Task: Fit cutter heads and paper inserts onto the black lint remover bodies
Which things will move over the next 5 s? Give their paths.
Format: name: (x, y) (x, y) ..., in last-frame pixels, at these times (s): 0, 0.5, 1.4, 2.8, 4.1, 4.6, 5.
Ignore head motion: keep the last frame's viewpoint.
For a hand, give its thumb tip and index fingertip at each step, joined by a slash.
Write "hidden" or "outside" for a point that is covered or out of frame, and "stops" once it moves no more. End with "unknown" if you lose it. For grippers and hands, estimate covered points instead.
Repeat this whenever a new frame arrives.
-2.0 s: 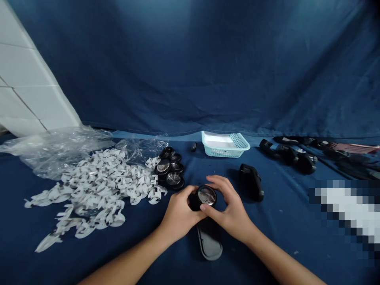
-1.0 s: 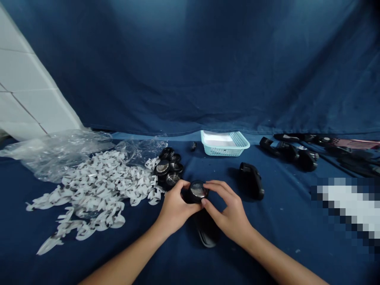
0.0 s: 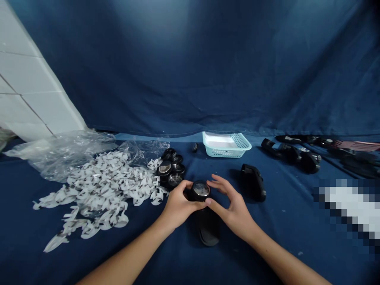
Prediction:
black lint remover body: (206, 219) (206, 228) (205, 230) (201, 221) (201, 240) (207, 230) (201, 228)
black cap with metal mesh: (201, 190) (205, 196) (208, 199) (202, 193) (210, 208) (207, 199) (211, 201)
left hand: (206, 202)/(198, 189) (209, 212)/(203, 194) (210, 216)/(207, 197) (205, 208)/(202, 191) (213, 236)/(217, 205) (209, 215)/(205, 198) (207, 219)/(207, 187)
right hand: (208, 201)/(211, 177) (207, 208)/(203, 185) (204, 209)/(206, 190) (207, 207)/(208, 182) (206, 216)/(199, 192) (203, 210)/(200, 190) (210, 213)/(204, 195)

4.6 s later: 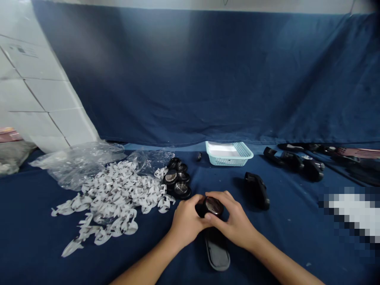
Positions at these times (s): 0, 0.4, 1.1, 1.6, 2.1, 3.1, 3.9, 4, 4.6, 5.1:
black lint remover body: (214, 236) (208, 233) (205, 203) (210, 210) (217, 223) (211, 209) (211, 202) (209, 203) (207, 204) (208, 200)
black cap with metal mesh: (213, 206) (217, 207) (221, 196) (228, 202) (236, 216) (227, 199) (203, 209) (205, 212) (208, 217) (208, 215)
left hand: (215, 222)/(211, 205) (214, 224)/(212, 194) (216, 217)/(207, 187) (215, 215)/(210, 193) (224, 237)/(213, 199) (217, 218)/(208, 193) (212, 221)/(206, 191) (214, 224)/(209, 195) (214, 232)/(211, 199) (214, 230)/(210, 198)
right hand: (209, 216)/(206, 197) (216, 219)/(210, 201) (219, 206)/(221, 185) (223, 212)/(221, 190) (238, 221)/(227, 201) (229, 208)/(225, 187) (218, 193)/(216, 188) (214, 184)/(212, 184) (196, 162)/(199, 160) (196, 163)/(200, 161)

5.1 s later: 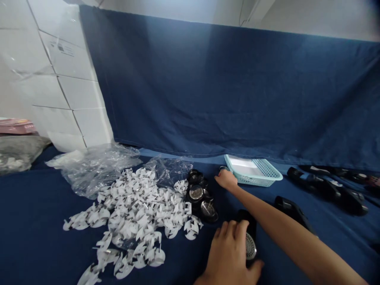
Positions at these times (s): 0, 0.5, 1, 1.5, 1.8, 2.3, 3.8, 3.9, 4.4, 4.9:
black lint remover body: (247, 226) (247, 227) (247, 227) (246, 229) (246, 231) (248, 232) (292, 255) (297, 257) (282, 239) (280, 240)
black cap with metal mesh: (249, 246) (250, 248) (251, 249) (252, 250) (254, 253) (249, 246) (248, 225) (248, 221) (256, 212) (252, 212)
small round black cutter head: (222, 169) (225, 166) (219, 167) (213, 168) (191, 174) (173, 182) stops
left hand: (262, 270)/(249, 224) (265, 273)/(249, 228) (266, 273)/(249, 228) (270, 277)/(251, 232) (272, 279)/(252, 233) (270, 279)/(247, 229) (266, 248)/(248, 208) (263, 242)/(243, 205) (262, 238)/(248, 211) (258, 234)/(249, 214)
right hand: (217, 177)/(220, 174) (215, 172)/(217, 167) (214, 174)/(216, 169) (210, 168)/(210, 161) (197, 165)/(191, 158) (239, 205)/(232, 201) (264, 246)/(252, 224) (266, 243)/(253, 226) (269, 237)/(260, 213) (267, 239)/(256, 215)

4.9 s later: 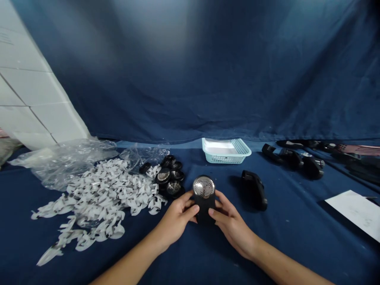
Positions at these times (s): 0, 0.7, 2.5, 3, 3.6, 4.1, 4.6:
black lint remover body: (205, 207) (206, 213) outside outside stops
black cap with metal mesh: (204, 188) (216, 185) hidden hidden hidden hidden hidden
black lint remover body: (255, 189) (255, 189) hidden hidden (247, 189) (230, 196) (196, 213)
left hand: (203, 205)/(204, 190) (199, 204)/(203, 194) outside outside (157, 259)/(161, 260) (208, 214)/(210, 219) (192, 218)/(192, 201)
right hand: (210, 208)/(209, 190) (219, 200)/(218, 183) unknown

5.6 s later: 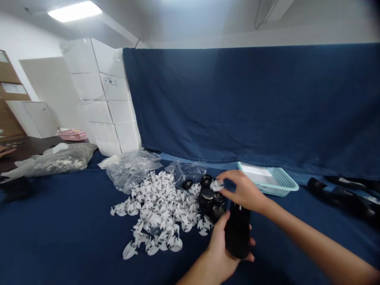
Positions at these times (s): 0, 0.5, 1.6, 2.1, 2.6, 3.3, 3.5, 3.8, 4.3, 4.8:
black lint remover body: (238, 230) (248, 236) (246, 232) (249, 237) stops
white plastic blade insert: (217, 186) (261, 211) (271, 206) (266, 215) (263, 216) (266, 216) (263, 216) stops
left hand: (227, 212)/(248, 221) (240, 212)/(247, 216) (242, 212)/(246, 212) (248, 217)/(242, 210) (252, 220)/(239, 207) (252, 220)/(238, 207) (252, 221)/(238, 207) (249, 219)/(237, 207) stops
right hand: (222, 188)/(219, 185) (261, 218)/(266, 216) (271, 214)/(274, 201) (271, 224)/(266, 202) (270, 229)/(262, 205) (272, 228)/(262, 204) (269, 226)/(262, 206) (268, 225)/(260, 218) (263, 226)/(257, 208) (266, 224)/(259, 210)

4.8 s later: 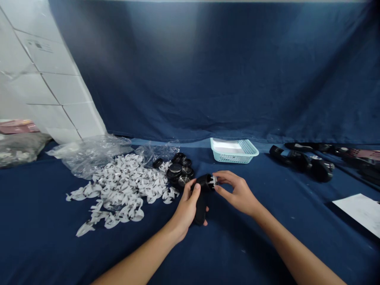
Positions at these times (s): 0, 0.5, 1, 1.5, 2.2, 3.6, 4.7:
black lint remover body: (201, 199) (202, 201) (200, 188) (197, 188) (200, 190) (198, 192) (200, 194)
white plastic blade insert: (213, 181) (213, 182) (214, 177) (207, 173) (211, 176) (209, 177) (212, 179)
left hand: (201, 184)/(198, 178) (203, 185)/(199, 180) (203, 187)/(196, 173) (197, 179)/(190, 169) (197, 179)/(195, 171) (195, 179)/(197, 174) (198, 180)/(198, 174)
right hand: (217, 187)/(212, 175) (216, 188)/(209, 178) (216, 183)/(212, 172) (221, 179)/(213, 187) (230, 176)/(221, 167) (240, 174)/(230, 167) (232, 177)/(221, 165)

